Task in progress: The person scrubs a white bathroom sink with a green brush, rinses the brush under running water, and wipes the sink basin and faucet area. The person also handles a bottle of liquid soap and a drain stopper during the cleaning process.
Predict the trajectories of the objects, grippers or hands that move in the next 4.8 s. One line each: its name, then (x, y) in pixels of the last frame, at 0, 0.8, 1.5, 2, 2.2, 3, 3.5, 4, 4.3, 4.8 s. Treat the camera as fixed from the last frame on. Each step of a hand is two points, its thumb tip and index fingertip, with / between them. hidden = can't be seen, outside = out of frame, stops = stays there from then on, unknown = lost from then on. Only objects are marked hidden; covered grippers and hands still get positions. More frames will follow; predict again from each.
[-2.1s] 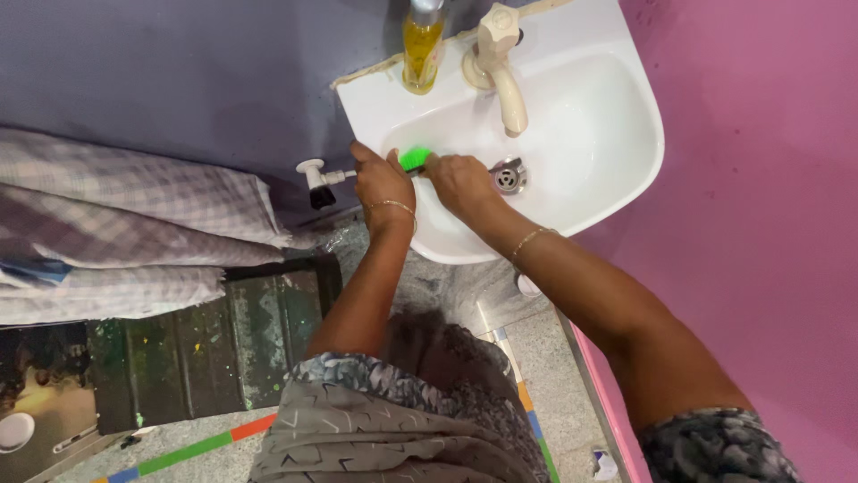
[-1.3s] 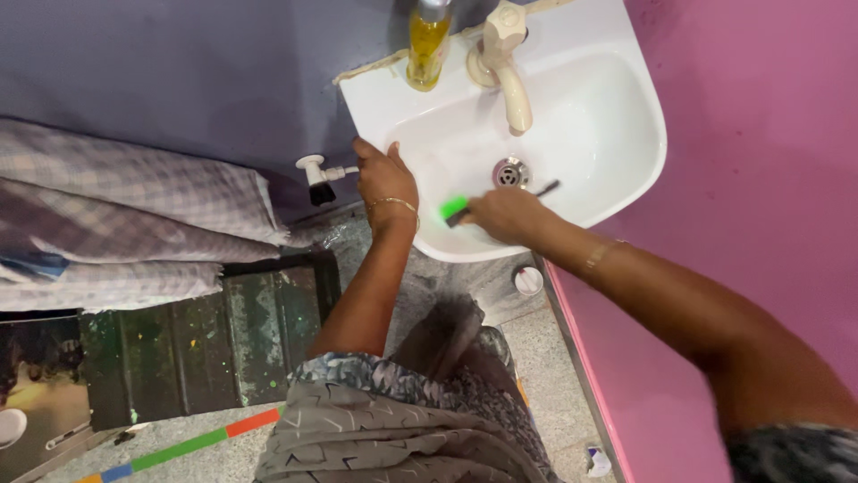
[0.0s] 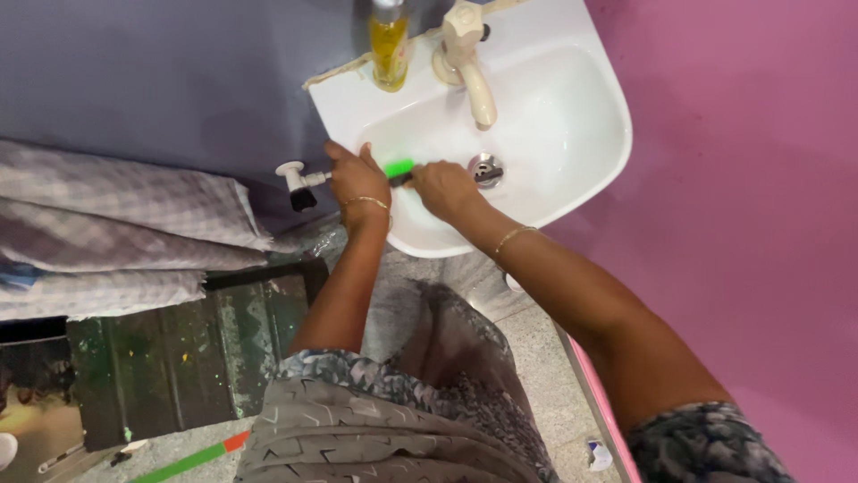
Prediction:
green-bristled brush with black handle: (421, 176) (438, 194) (542, 136) (556, 151) (554, 156) (536, 106) (569, 129) (564, 106) (556, 104) (563, 154)
left hand: (366, 144)/(340, 148) (435, 168)/(445, 177) (532, 139)/(546, 117) (540, 159)/(557, 134) (546, 161)/(551, 156) (549, 100)/(545, 121) (560, 133)/(556, 136) (557, 126)/(556, 125) (556, 124)/(557, 119) (547, 143)/(543, 146)
right hand: (408, 184)/(422, 184) (456, 212)/(443, 185) (612, 119)/(624, 112) (616, 118)/(626, 115) (618, 115)/(629, 112) (615, 111)/(622, 114) (624, 103)/(618, 112) stops

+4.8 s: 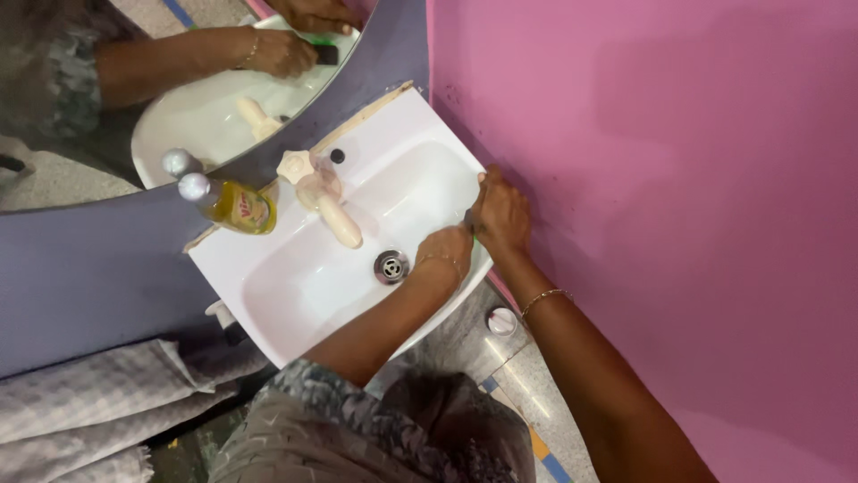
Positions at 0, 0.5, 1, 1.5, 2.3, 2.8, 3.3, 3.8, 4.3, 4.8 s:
green-bristled brush with black handle: (468, 224) (434, 193) (454, 223) (454, 221) (435, 195) (452, 218) (432, 249) (406, 285) (396, 231) (358, 262)
left hand: (447, 221)/(448, 221) (438, 218)/(438, 215) (441, 231)/(441, 230) (443, 233)/(440, 234) (435, 215)/(432, 213) (448, 228)/(444, 231) (426, 226)/(447, 235) (403, 295)/(401, 285) (261, 292)/(283, 265) (253, 287)/(276, 256)
right hand: (485, 173)/(488, 177) (484, 175)/(488, 179) (482, 175)/(487, 177) (484, 175)/(488, 179) (484, 174)/(489, 181) (483, 172)/(487, 179) (457, 194)/(457, 185) (388, 248)/(413, 231) (397, 211)/(388, 224) (358, 227)/(351, 251)

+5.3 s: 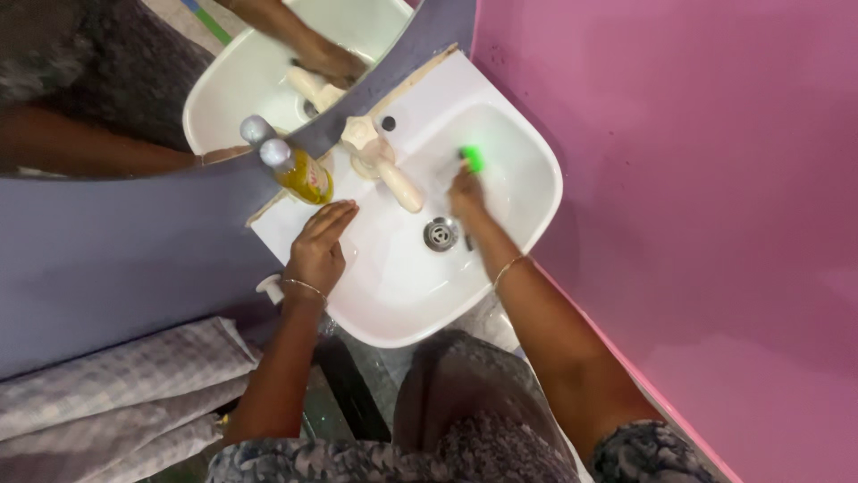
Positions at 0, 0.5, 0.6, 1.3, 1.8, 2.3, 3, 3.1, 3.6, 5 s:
green-bristled brush with black handle: (465, 185) (381, 249) (434, 204) (439, 218) (494, 197) stops
cream plastic faucet knob: (358, 131) (358, 131) (358, 131) (358, 131) (356, 132) (382, 120) (369, 136) stops
left hand: (334, 238)/(357, 208) (337, 237)/(360, 208) (334, 238)/(357, 211) (332, 239)/(352, 210) (367, 181)/(358, 145) (399, 104)/(372, 127) (426, 211)/(435, 198) (425, 205)/(437, 191) (368, 214)/(378, 208) (362, 263)/(378, 238)
right hand: (463, 163)/(450, 189) (387, 255)/(393, 249) (421, 221)/(428, 218) (423, 224)/(436, 213) (426, 191)/(408, 201) (431, 191)/(412, 197) (427, 186)/(414, 198) (428, 184)/(415, 195) (423, 189)/(403, 188) (467, 221)/(467, 238)

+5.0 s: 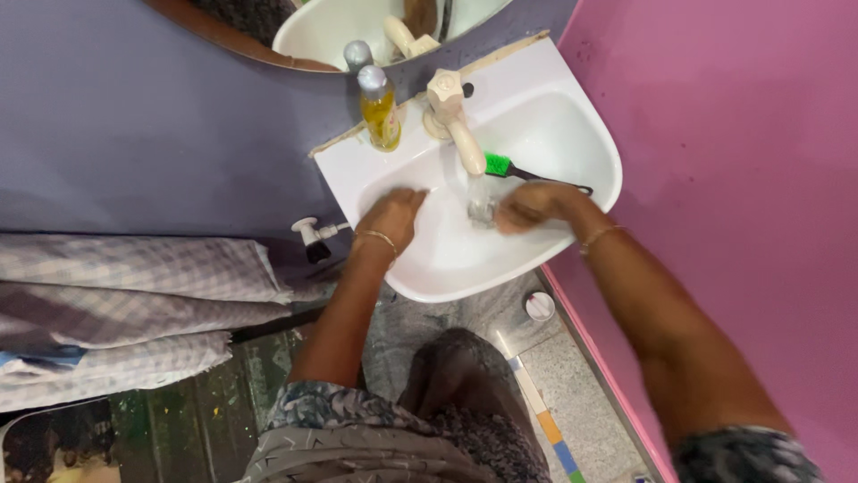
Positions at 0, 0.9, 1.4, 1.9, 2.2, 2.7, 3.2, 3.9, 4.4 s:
left hand: (403, 213)/(422, 194) (402, 196)/(416, 175) (401, 197)/(416, 178) (403, 200)/(415, 182) (409, 199)/(419, 187) (406, 198)/(416, 183) (399, 197)/(410, 181) stops
right hand: (502, 202)/(497, 218) (458, 183)/(444, 204) (537, 251)/(543, 250) (393, 287)/(404, 269) (483, 276)/(489, 292) (416, 281)/(422, 264) (484, 277)/(477, 272) (445, 275)/(442, 277) (444, 275)/(444, 277)

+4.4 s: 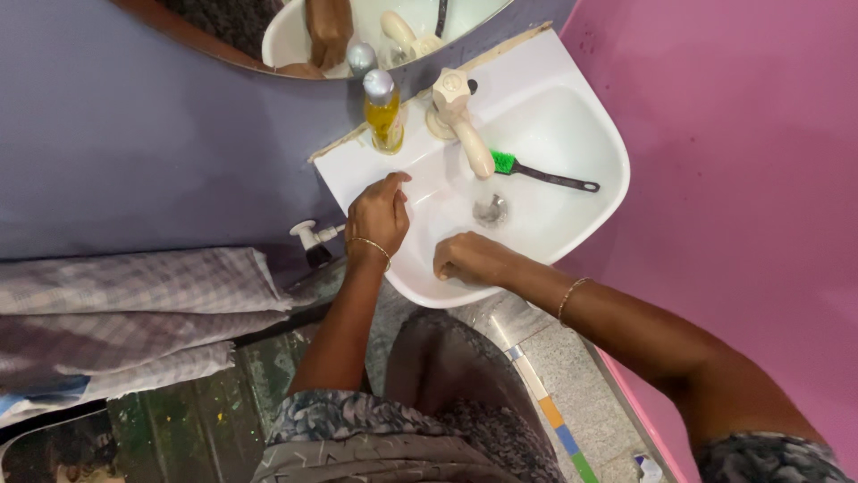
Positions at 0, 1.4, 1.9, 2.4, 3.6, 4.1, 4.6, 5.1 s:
green-bristled brush with black handle: (542, 176) (542, 176) (542, 176) (542, 176) (542, 176) (564, 133) (556, 148) (555, 142)
left hand: (397, 193)/(405, 178) (398, 190)/(405, 178) (397, 190)/(403, 176) (401, 188)/(409, 175) (477, 242)/(471, 197) (530, 181)/(521, 139) (503, 200)/(501, 161) (547, 207)/(537, 161)
right hand: (446, 273)/(446, 276) (443, 268)/(444, 273) (440, 262)/(437, 264) (430, 205)/(431, 199) (522, 219)/(537, 225) (560, 146)/(562, 140) (553, 157)/(557, 151) (547, 146)/(552, 154)

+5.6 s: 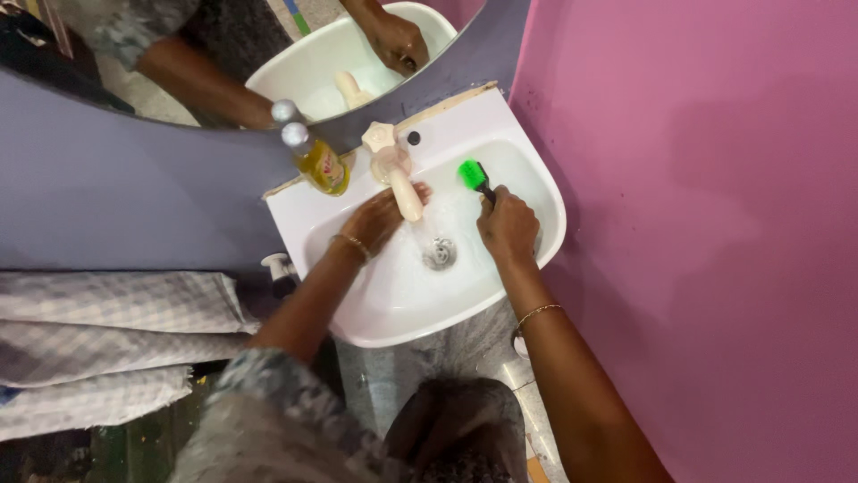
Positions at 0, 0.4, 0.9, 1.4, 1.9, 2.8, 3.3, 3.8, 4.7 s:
green-bristled brush with black handle: (491, 197) (489, 202) (490, 205) (476, 231) (385, 252) (358, 262) (384, 264) stops
left hand: (405, 231)/(423, 198) (367, 313)/(346, 281) (411, 303)/(416, 249) (478, 226)/(475, 195) (391, 258)/(394, 233) (368, 270)/(362, 224) (462, 317)/(468, 285) (527, 287)/(536, 248) (401, 119)/(360, 113)
right hand: (484, 198)/(495, 205) (482, 203)/(493, 209) (480, 204)/(493, 213) (473, 232)/(478, 247) (472, 206)/(480, 204) (461, 271)/(482, 232) (500, 255)/(514, 222) (482, 167)/(512, 133) (520, 260)/(546, 245)

